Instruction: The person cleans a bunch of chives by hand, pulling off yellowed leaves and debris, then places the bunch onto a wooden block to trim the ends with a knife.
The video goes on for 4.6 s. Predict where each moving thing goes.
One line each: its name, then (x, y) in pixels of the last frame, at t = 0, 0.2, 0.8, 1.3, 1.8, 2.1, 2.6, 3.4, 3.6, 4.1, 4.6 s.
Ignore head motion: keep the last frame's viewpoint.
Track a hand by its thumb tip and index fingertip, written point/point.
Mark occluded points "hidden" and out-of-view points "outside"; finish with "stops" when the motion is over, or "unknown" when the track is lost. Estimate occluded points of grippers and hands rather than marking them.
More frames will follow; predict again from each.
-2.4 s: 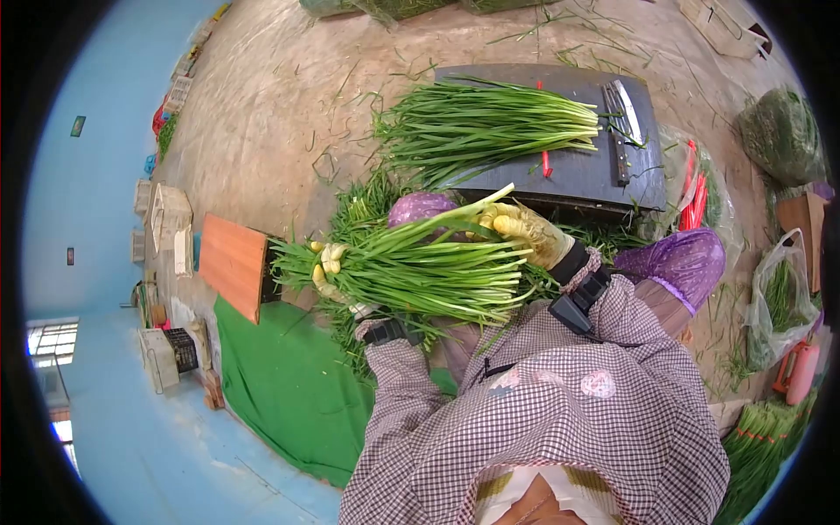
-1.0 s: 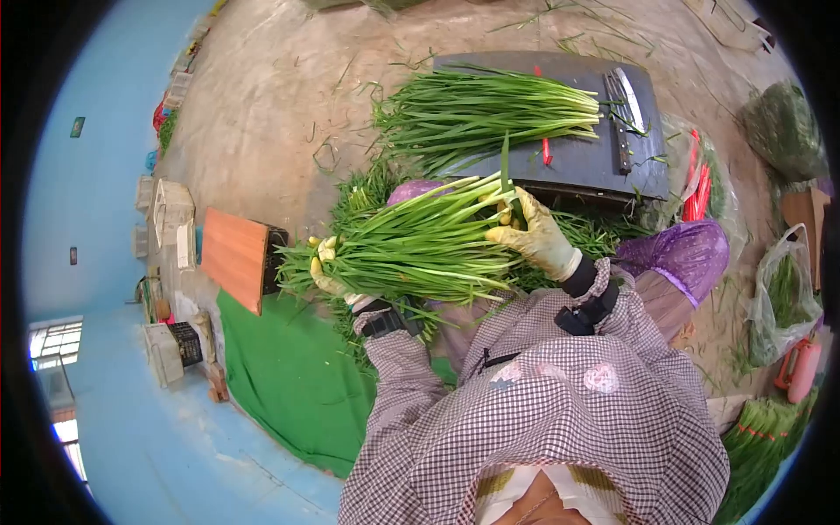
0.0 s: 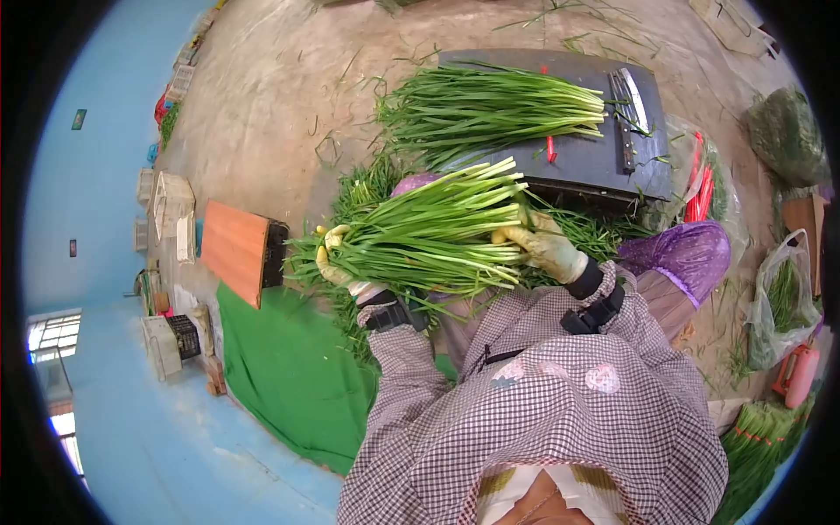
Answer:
bunch of green chives: (409, 239) (408, 239) (404, 240) (409, 238) (352, 240) (353, 236) (365, 215) (414, 222) stops
left hand: (320, 251)/(318, 230) (320, 253)/(318, 234) (313, 250)/(312, 234) (310, 259)/(311, 244) (258, 277)/(258, 264) (252, 266)/(247, 253) (264, 251)/(258, 235) (327, 249)/(326, 232) (325, 245)/(326, 227) stops
right hand: (508, 230)/(501, 229) (582, 213)/(573, 221) (499, 246)/(503, 229) (594, 233)/(590, 232) (660, 188)/(648, 185) (636, 189)/(630, 180) (526, 246)/(509, 219) (532, 199)/(519, 195) (477, 206)/(466, 201) (516, 191)/(505, 182) (557, 181)/(550, 188)

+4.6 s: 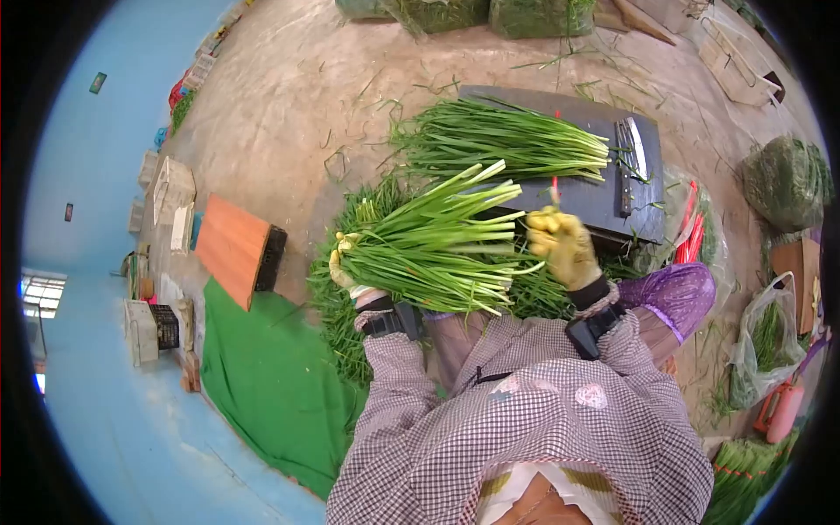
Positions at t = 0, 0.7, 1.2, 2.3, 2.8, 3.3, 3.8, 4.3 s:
right hand: (563, 214)/(556, 221) (484, 199)/(491, 185) (542, 222)/(539, 217) (519, 276)/(508, 246) (527, 273)/(521, 271) (563, 254)/(561, 256) (510, 277)/(506, 264) (507, 264)/(495, 262)

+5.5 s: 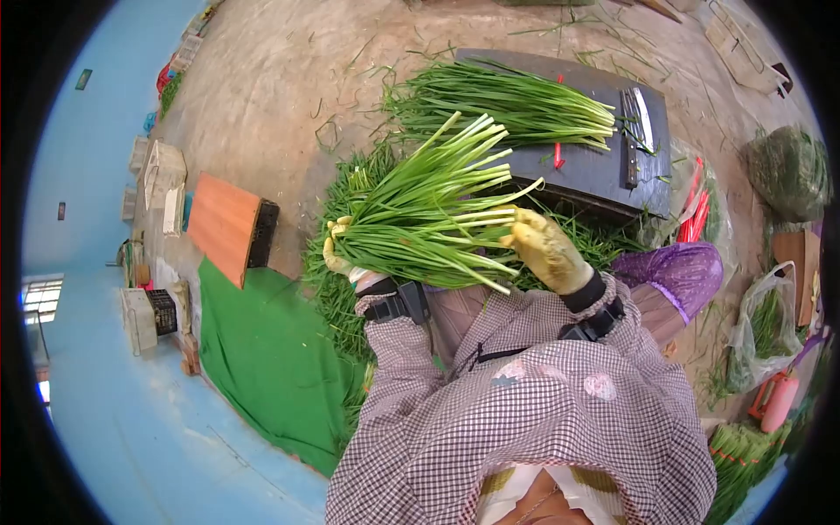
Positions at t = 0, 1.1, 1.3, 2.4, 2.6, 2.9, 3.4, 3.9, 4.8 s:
left hand: (328, 240)/(326, 223) (320, 245)/(318, 230) (325, 244)/(323, 230) (319, 240)/(320, 223) (318, 235)/(318, 219) (309, 237)/(308, 222) (316, 235)/(317, 220) (328, 238)/(336, 222) (324, 243)/(333, 226)
right hand: (514, 228)/(497, 218) (567, 217)/(552, 234) (592, 250)/(586, 246) (540, 262)/(540, 254) (441, 225)/(427, 215) (447, 204)/(444, 206) (471, 206)/(479, 201) (504, 270)/(493, 240) (526, 244)/(495, 229)

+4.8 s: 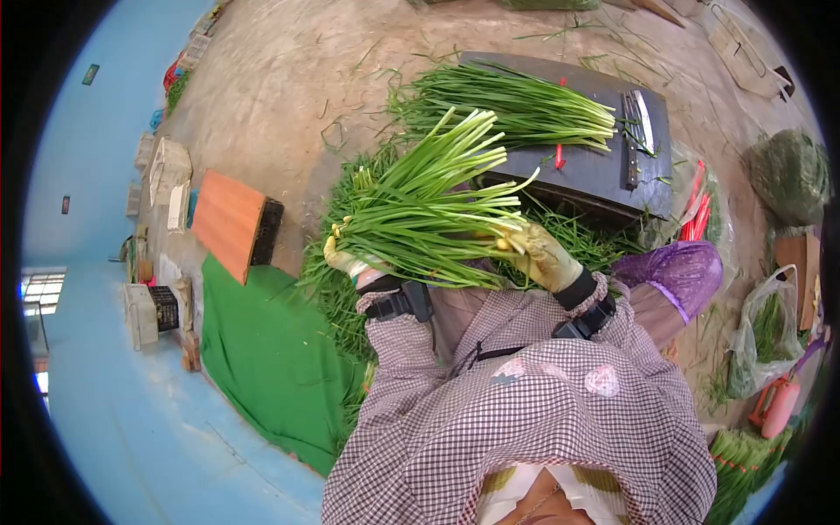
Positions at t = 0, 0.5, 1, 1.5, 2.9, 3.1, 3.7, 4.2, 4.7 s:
bunch of green chives: (420, 210) (422, 207) (422, 208) (421, 204) (409, 203) (421, 194) (420, 186) (421, 184) (422, 191)
left hand: (328, 238)/(337, 222) (331, 237)/(342, 218) (329, 236)/(339, 221) (326, 234)/(338, 217) (310, 219)/(321, 218) (314, 215)/(323, 209) (314, 212)/(331, 196) (325, 215)/(333, 211) (330, 222)/(337, 220)
right hand: (525, 239)/(495, 225) (527, 253)/(515, 237) (546, 221)/(536, 223) (481, 259)/(483, 253) (569, 205)/(566, 203) (474, 280)/(487, 266) (499, 239)/(470, 239) (497, 224)/(475, 221) (505, 228)/(483, 219)

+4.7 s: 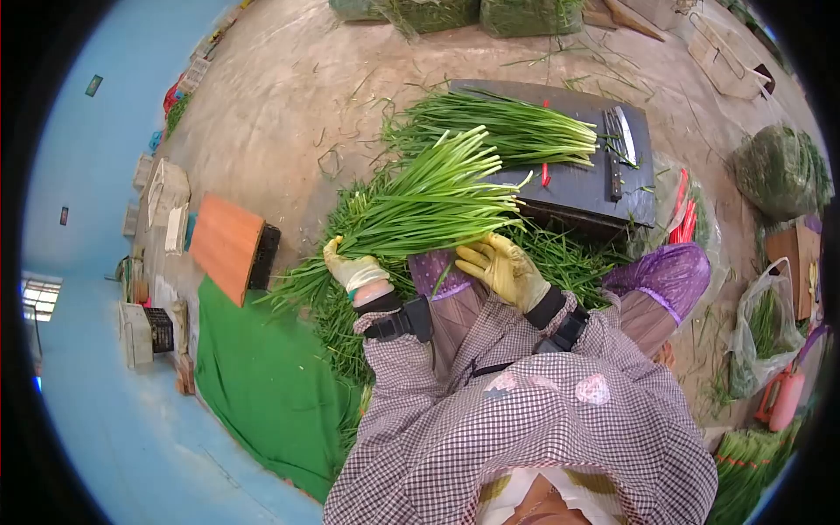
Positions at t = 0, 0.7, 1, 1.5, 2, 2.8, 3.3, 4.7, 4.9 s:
right hand: (495, 238)/(475, 231) (578, 247)/(564, 239) (597, 257)/(591, 258) (508, 243)/(494, 243) (519, 225)/(507, 226) (510, 233)/(501, 225) (507, 235)/(495, 224) (607, 221)/(600, 224) (585, 252)/(584, 245)

